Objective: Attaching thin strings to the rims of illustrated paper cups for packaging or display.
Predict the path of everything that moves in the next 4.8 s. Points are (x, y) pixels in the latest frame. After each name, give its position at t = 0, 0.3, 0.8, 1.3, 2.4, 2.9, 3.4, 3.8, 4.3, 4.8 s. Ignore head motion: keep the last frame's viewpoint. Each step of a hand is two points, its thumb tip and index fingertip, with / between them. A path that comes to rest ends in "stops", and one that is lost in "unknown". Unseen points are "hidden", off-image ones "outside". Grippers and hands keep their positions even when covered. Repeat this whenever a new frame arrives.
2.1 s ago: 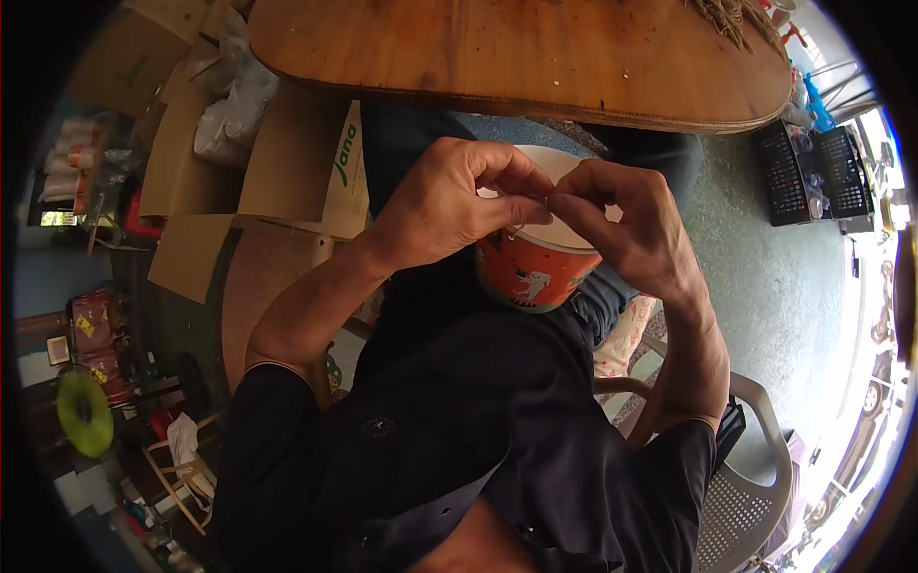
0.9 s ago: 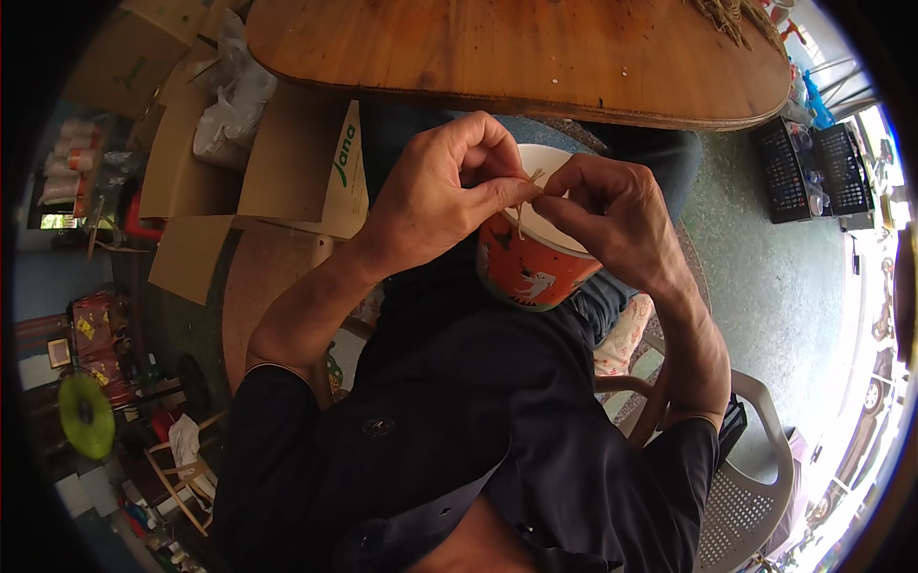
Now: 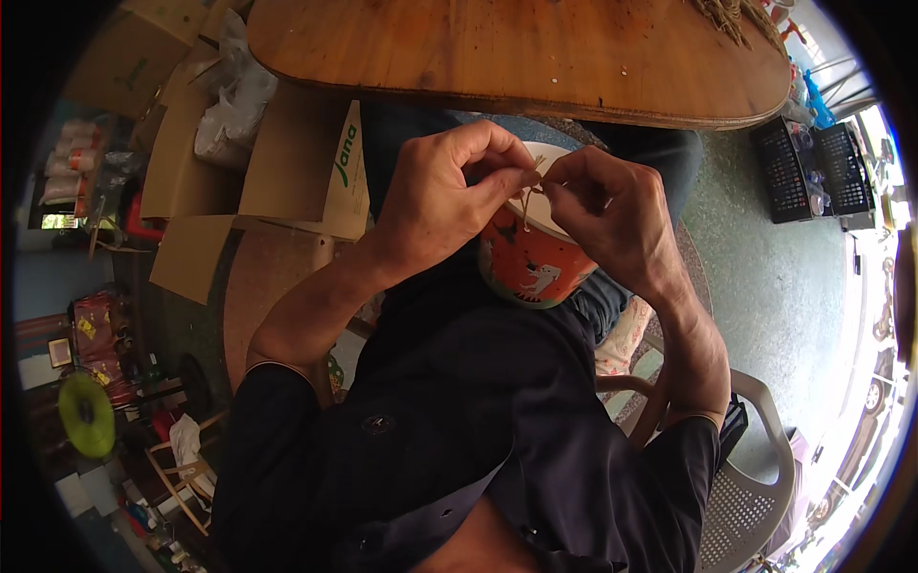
orange illustrated paper cup: (536, 246) (535, 245) (531, 242) (532, 241) (533, 235) (537, 236) (538, 239) (578, 238) (598, 236) (464, 144)
thin twine string: (528, 198) (523, 202) (522, 207) (526, 205) (540, 211) (553, 198) (553, 201) (581, 190) (693, 158) (472, 79)
left hand: (528, 173)/(525, 164) (523, 171)/(528, 163) (524, 183)/(526, 184) (523, 172)/(526, 158) (524, 192)/(523, 181) (532, 200)/(537, 198) (539, 206)/(537, 201) (537, 208)/(532, 201) (548, 249)/(557, 227) (417, 58)/(423, 47)
right hand: (563, 187)/(560, 178) (559, 190)/(560, 181) (550, 194)/(553, 186) (554, 193)/(556, 180) (579, 207)/(577, 200) (574, 188)/(572, 190) (575, 194)/(574, 190) (633, 145)/(627, 177) (758, 124)/(744, 144) (509, 218)/(510, 136)

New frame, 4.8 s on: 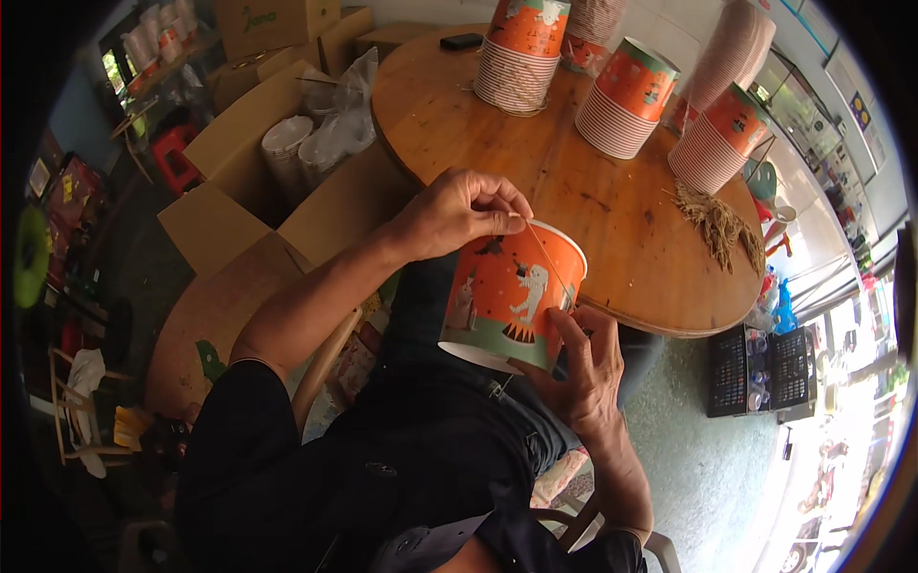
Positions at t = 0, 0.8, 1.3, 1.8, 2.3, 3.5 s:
orange illustrated paper cup: (512, 295) outside (546, 13) (543, 34) (533, 27) (533, 27)
thin twine string: (546, 258) (535, 93) (525, 32) hidden hidden hidden
orange illustrated paper cup: (637, 77) (637, 77) (637, 77) (633, 83) (637, 71) (625, 163)
left hand: (523, 225)/(527, 217) (481, 143)/(478, 136) outside (563, 8)/outside (610, 118)/(623, 108) (610, 223)/(599, 178)
right hand: (524, 359)/(559, 309) outside (643, 35)/(657, 32) (653, 70)/(657, 62) (669, 38)/(663, 42) (708, 251)/(711, 252)

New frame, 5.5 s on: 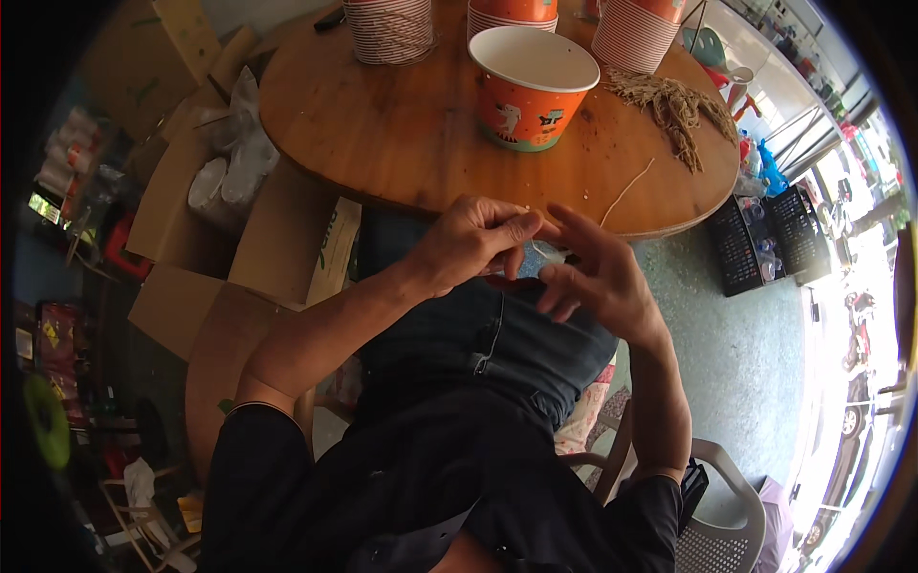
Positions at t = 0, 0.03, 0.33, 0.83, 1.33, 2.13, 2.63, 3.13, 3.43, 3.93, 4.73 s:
orange illustrated paper cup: (531, 89) (531, 89) (531, 89) (527, 85) (436, 332) (429, 313) (432, 313) (433, 314) (432, 314) (426, 313) (434, 315)
thin twine string: (617, 201) (617, 202) (618, 213) (630, 200) (606, 290) (455, 333) (455, 333) (455, 336) (454, 334) (454, 327) (454, 315)
left hand: (537, 208)/(552, 233) (540, 216)/(555, 241) (543, 228)/(558, 250) (486, 83)/(488, 65) (429, 342)/(419, 318) (431, 332)/(437, 294) (430, 338)/(440, 298) (434, 340)/(442, 303) (435, 334)/(449, 308) (446, 334)/(458, 328) (435, 291)/(444, 302)
right hand: (553, 260)/(543, 237) (549, 253)/(540, 226) (543, 254)/(534, 254) (587, 230)/(578, 243) (522, 331)/(513, 329) (472, 340)/(471, 333) (469, 340)/(468, 332) (470, 342)/(467, 333) (468, 341)/(466, 332) (464, 344)/(465, 336) (461, 339)/(459, 329)

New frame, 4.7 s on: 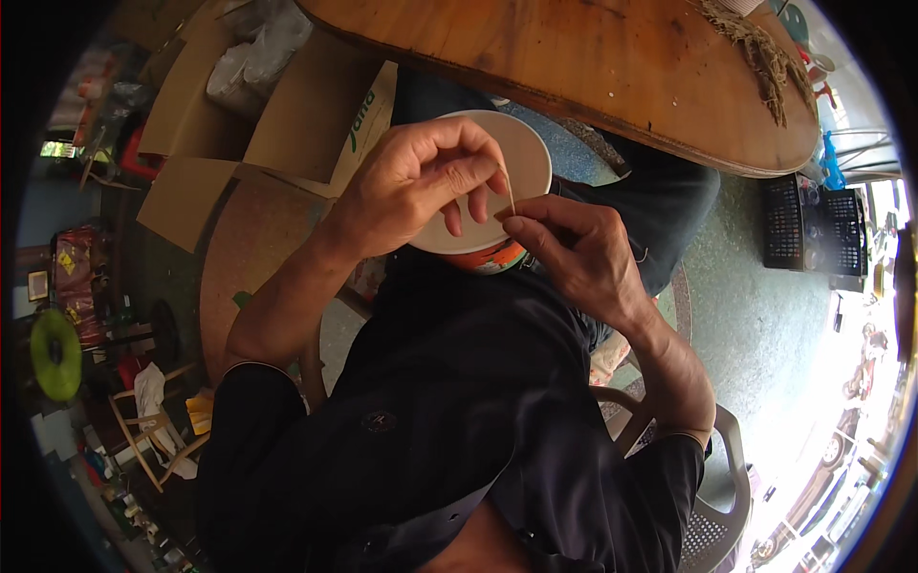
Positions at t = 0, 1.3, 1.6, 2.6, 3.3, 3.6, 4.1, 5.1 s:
orange illustrated paper cup: (485, 193) (489, 195) (526, 212) (515, 215) (512, 211) (521, 218) stops
thin twine string: (511, 196) (529, 155) (569, 227) (558, 203) (557, 199) (564, 209) (581, 201) (562, 201)
left hand: (493, 160)/(502, 177) (533, 178)/(535, 186) (554, 212)/(544, 227) (558, 241)/(541, 251) (550, 170)/(551, 165) (565, 212)/(574, 185) (565, 199)/(570, 188) (561, 184)/(559, 173)
right hand: (514, 227)/(511, 216) (533, 218)/(529, 206) (613, 224)/(615, 214) (580, 233)/(570, 186) (587, 230)/(582, 220) (585, 217)/(579, 211) (609, 189)/(593, 187) (585, 205)/(585, 204)

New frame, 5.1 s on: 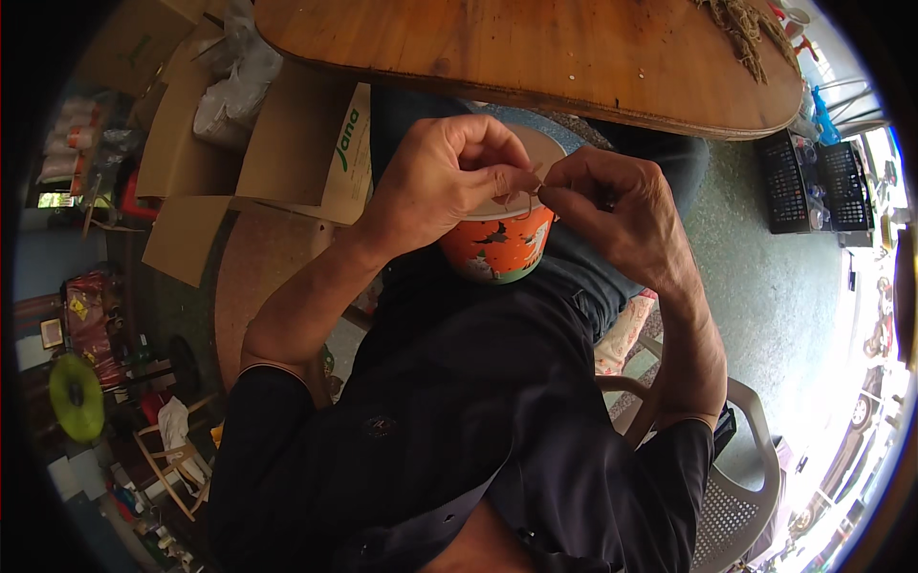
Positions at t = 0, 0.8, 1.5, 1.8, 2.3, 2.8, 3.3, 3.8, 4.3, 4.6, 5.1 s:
orange illustrated paper cup: (499, 212) (498, 212) (495, 211) (497, 212) (493, 201) (485, 190) (528, 213) (529, 211) (506, 215) (489, 217) (463, 236)
thin twine string: (532, 193) (526, 204) (525, 196) (527, 199) (546, 199) (581, 204) (641, 189) (649, 180) (600, 119) (585, 92) (578, 84)
left hand: (528, 176)/(526, 165) (529, 178)/(528, 174) (524, 161)/(522, 142) (530, 159)/(524, 147) (535, 212)/(549, 192) (535, 226)/(535, 226) (526, 180)/(524, 177) (525, 222)/(525, 214) (457, 175)/(492, 137) (418, 122)/(457, 106) (385, 92)/(435, 126)
right hand: (556, 193)/(557, 193) (554, 198)/(553, 191) (542, 192)/(551, 169) (552, 186)/(555, 179) (587, 175)/(582, 177) (625, 171)/(624, 188) (776, 183)/(731, 211) (795, 150)/(766, 139) (768, 126)/(781, 77) (747, 104)/(737, 82) (750, 101)/(753, 70)

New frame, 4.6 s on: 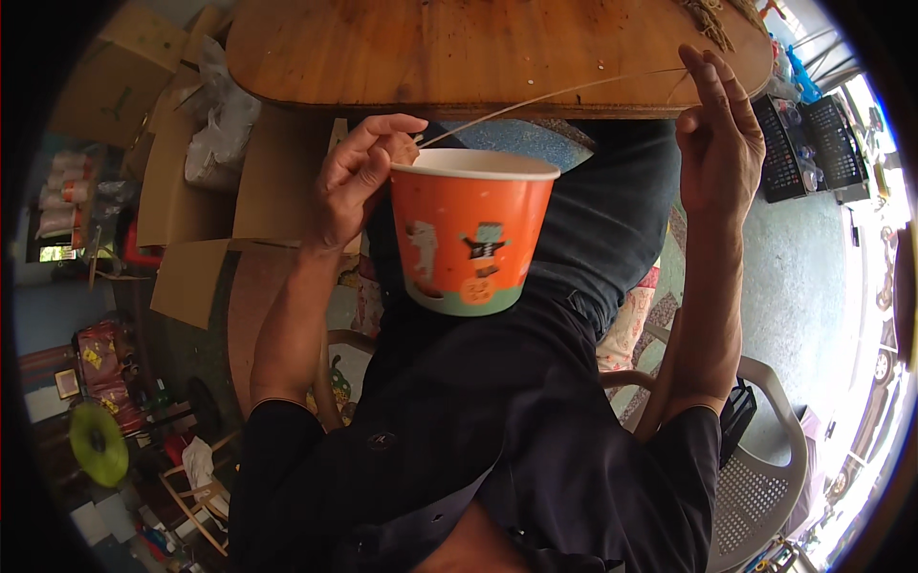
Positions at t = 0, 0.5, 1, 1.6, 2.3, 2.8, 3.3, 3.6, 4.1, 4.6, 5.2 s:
orange illustrated paper cup: (470, 233) (451, 253) (444, 242) (454, 227) (494, 204) (475, 243) (446, 220) (447, 240) (452, 229) stops
thin twine string: (545, 96) (537, 89) (477, 121) hidden hidden hidden (512, 175) (489, 213) (487, 219) (487, 221) (390, 162)
left hand: (388, 152)/(426, 130) (357, 124)/(410, 151) (361, 118)/(401, 161) (362, 113)/(398, 163) (406, 140)/(406, 138) (480, 220)/(476, 183) (429, 195)/(442, 172) (438, 217)/(436, 200) (456, 228)/(433, 216) (461, 235)/(437, 224) (452, 209)/(464, 182)
right hand: (714, 77)/(701, 57) (715, 74)/(714, 41) (714, 66)/(691, 55) (555, 166)/(543, 172) (570, 146)/(560, 152) (561, 156)/(550, 154) (544, 162)/(527, 158) (501, 218)/(493, 218) (497, 229)/(508, 230) stops

